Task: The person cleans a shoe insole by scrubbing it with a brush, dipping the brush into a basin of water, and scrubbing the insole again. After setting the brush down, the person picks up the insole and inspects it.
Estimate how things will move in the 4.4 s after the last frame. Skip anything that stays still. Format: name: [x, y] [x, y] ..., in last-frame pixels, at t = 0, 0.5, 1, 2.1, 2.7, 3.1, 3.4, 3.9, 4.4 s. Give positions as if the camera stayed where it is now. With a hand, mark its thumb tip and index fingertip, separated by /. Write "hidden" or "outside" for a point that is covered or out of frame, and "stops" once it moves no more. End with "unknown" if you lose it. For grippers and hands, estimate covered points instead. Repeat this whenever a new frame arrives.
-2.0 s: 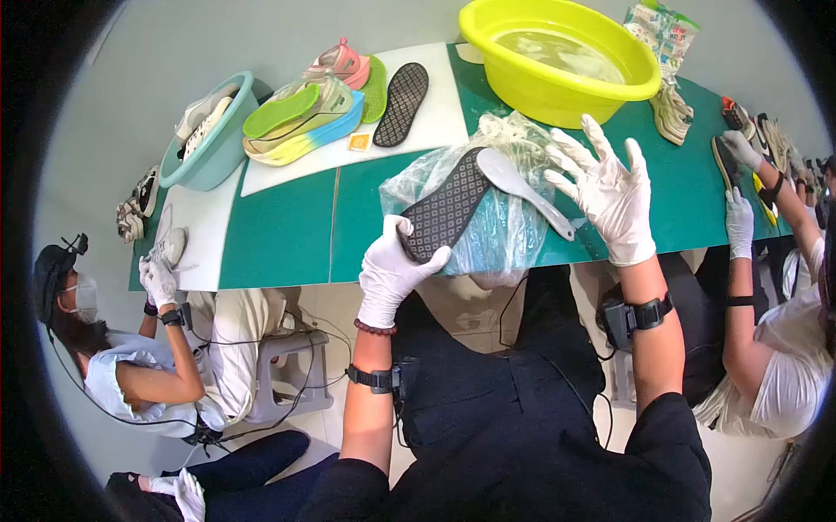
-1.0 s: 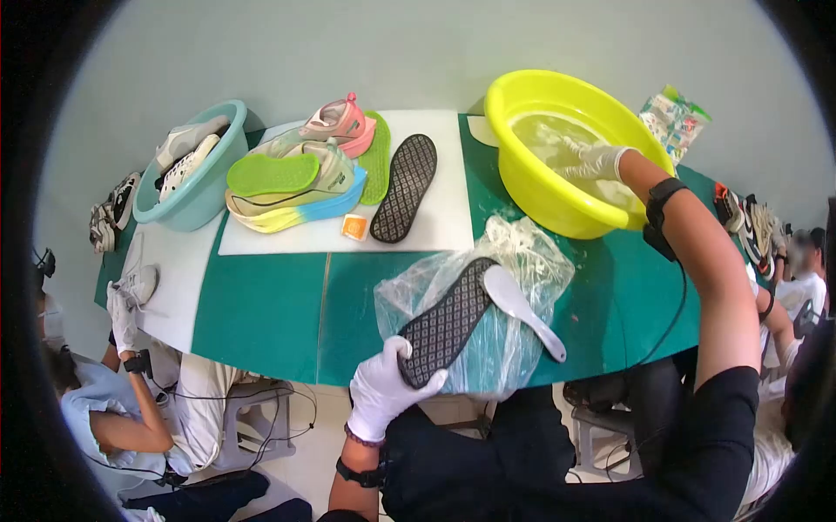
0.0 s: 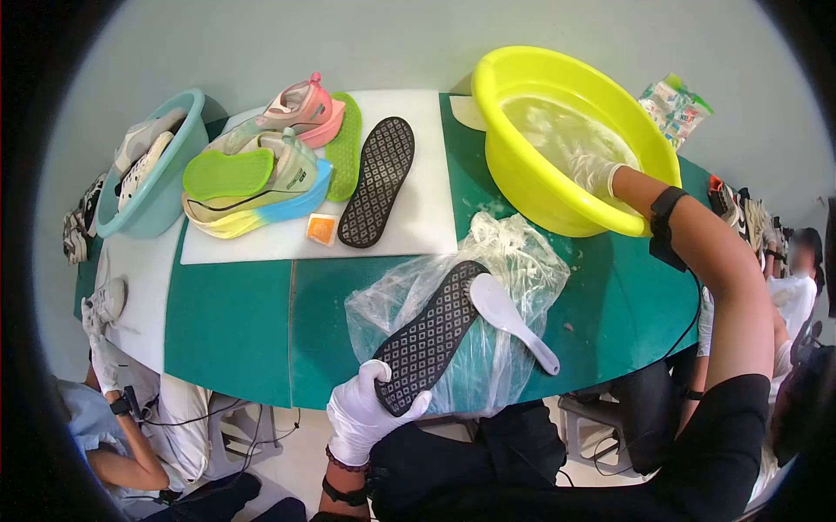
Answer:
right hand: [556, 195]/[552, 177] [573, 140]/[566, 142] [579, 121]/[582, 123] [566, 151]/[564, 149] [571, 134]/[568, 135] [562, 140]/[561, 140] [560, 138]/[558, 127] [565, 133]/[562, 132] [559, 141]/[555, 137]

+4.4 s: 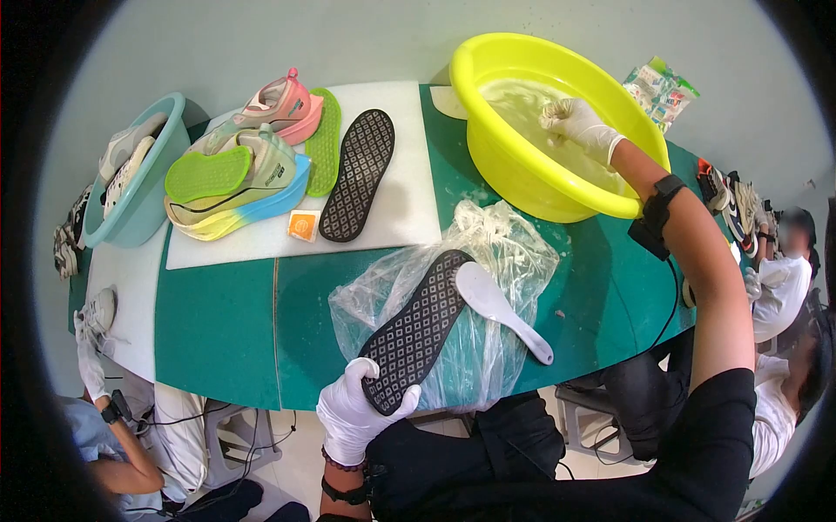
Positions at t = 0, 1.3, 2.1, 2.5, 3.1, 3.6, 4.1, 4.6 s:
black patterned insole: [418, 331] [417, 335] [415, 350] [416, 350] [417, 342] stops
right hand: [542, 125]/[538, 122] [568, 109]/[553, 97] [571, 127]/[568, 126] [561, 119]/[558, 120] [536, 121]/[555, 81] [518, 126]/[566, 82] [532, 123]/[574, 65] [572, 110]/[575, 116]

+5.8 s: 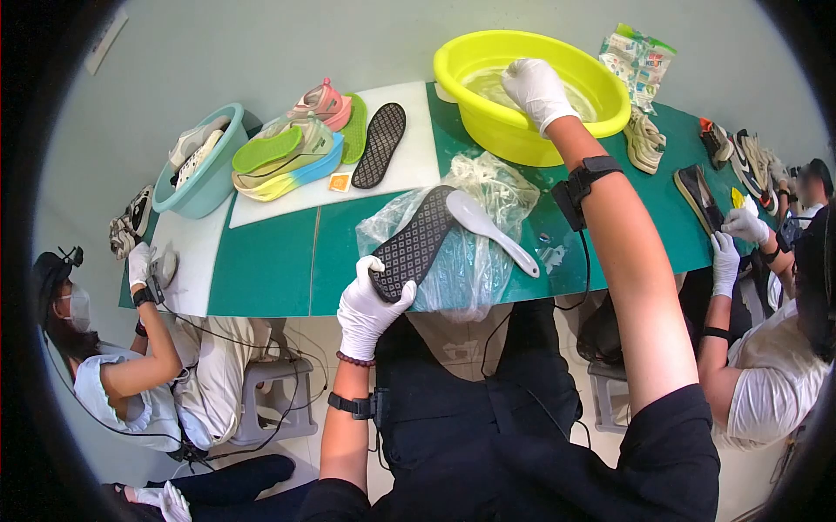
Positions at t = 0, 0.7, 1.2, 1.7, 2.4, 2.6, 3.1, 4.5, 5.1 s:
right hand: [505, 73]/[509, 76] [506, 72]/[506, 50] [487, 72]/[505, 50] [501, 70]/[506, 51] [508, 83]/[510, 76] [509, 80]/[515, 80] [513, 79]/[516, 82] [514, 80]/[512, 77] [516, 69]/[512, 61]

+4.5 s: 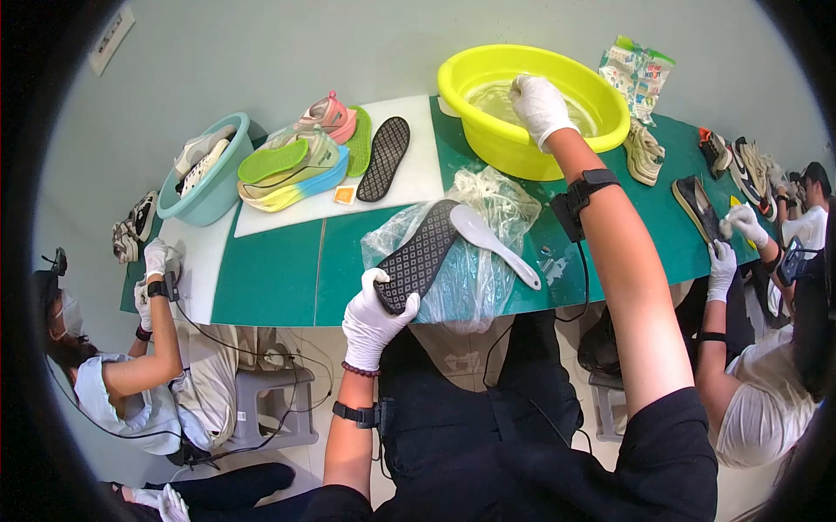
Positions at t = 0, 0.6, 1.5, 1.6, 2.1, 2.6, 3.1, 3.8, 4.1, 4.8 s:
white shoe brush: [492, 243] [492, 243] [436, 283] [458, 232] [451, 239] [454, 230] [465, 224] [436, 268] [455, 251] [551, 239]
left hand: [416, 295]/[382, 275] [415, 295]/[381, 275] [413, 295]/[379, 273] [414, 296]/[381, 275] [409, 293]/[381, 276] [405, 290]/[379, 275] [407, 292]/[383, 277] [408, 291]/[384, 274] [411, 292]/[376, 253] [405, 290]/[360, 253]
right hand: [516, 95]/[514, 93] [518, 85]/[514, 76] [436, 284]/[422, 263] [454, 234]/[441, 213] [442, 263]/[425, 249] [447, 240]/[436, 220] [452, 216]/[454, 227] [425, 273]/[423, 267] [438, 254]/[433, 247] [547, 245]/[535, 224]

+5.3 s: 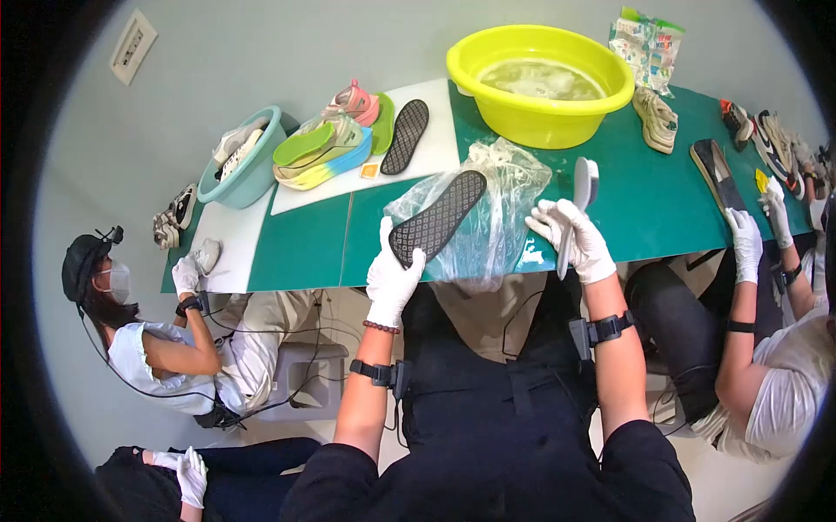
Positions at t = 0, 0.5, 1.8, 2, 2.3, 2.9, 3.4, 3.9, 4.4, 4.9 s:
black patterned insole: [439, 218] [440, 218] [421, 206] [419, 175] [430, 216] [447, 222] [445, 222] [444, 221] [450, 233] [468, 220]
white shoe brush: [576, 213] [578, 212] [578, 213] [577, 213] [578, 213] [580, 212] [578, 211] [581, 214] [566, 212] [550, 210]
left hand: [419, 252]/[380, 217] [419, 252]/[383, 217] [373, 238]/[373, 215] [345, 208]/[351, 182] [377, 145]/[379, 134] [449, 273]/[442, 245] [430, 293]/[446, 299] [439, 269]/[445, 288] [382, 226]/[390, 240] [404, 225]/[416, 238]
right hand: [563, 204]/[555, 207] [561, 201]/[574, 216] [560, 201]/[571, 218] [560, 200]/[571, 217] [561, 199]/[571, 216] [565, 198]/[569, 215] [565, 197]/[571, 214] [568, 197]/[573, 215] [556, 200]/[545, 204] [546, 198]/[532, 200]

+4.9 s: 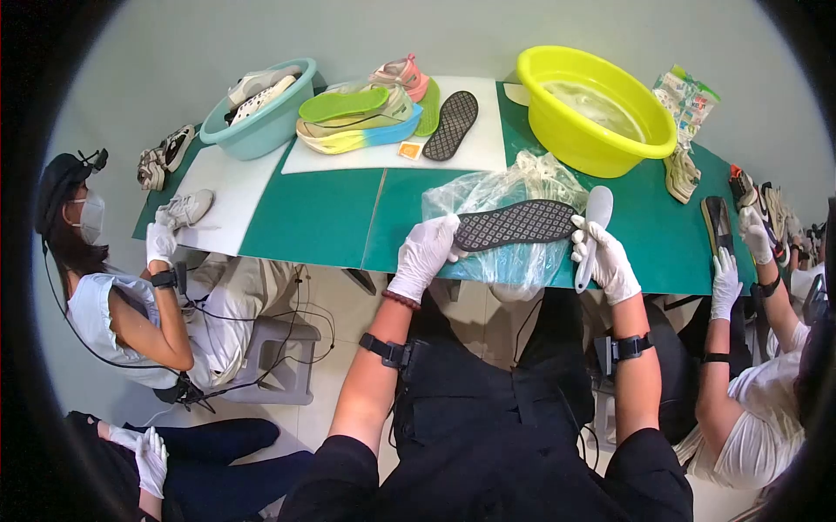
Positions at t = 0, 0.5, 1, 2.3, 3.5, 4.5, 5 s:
white shoe brush: [593, 234] [523, 249] [510, 238] [511, 244] [549, 231] [549, 231] [547, 239]
right hand: [591, 221]/[576, 220] [521, 257]/[526, 208] [511, 248]/[498, 223] [500, 255]/[486, 223] [543, 263]/[593, 195] [629, 238]/[560, 196] [588, 236]/[552, 226]

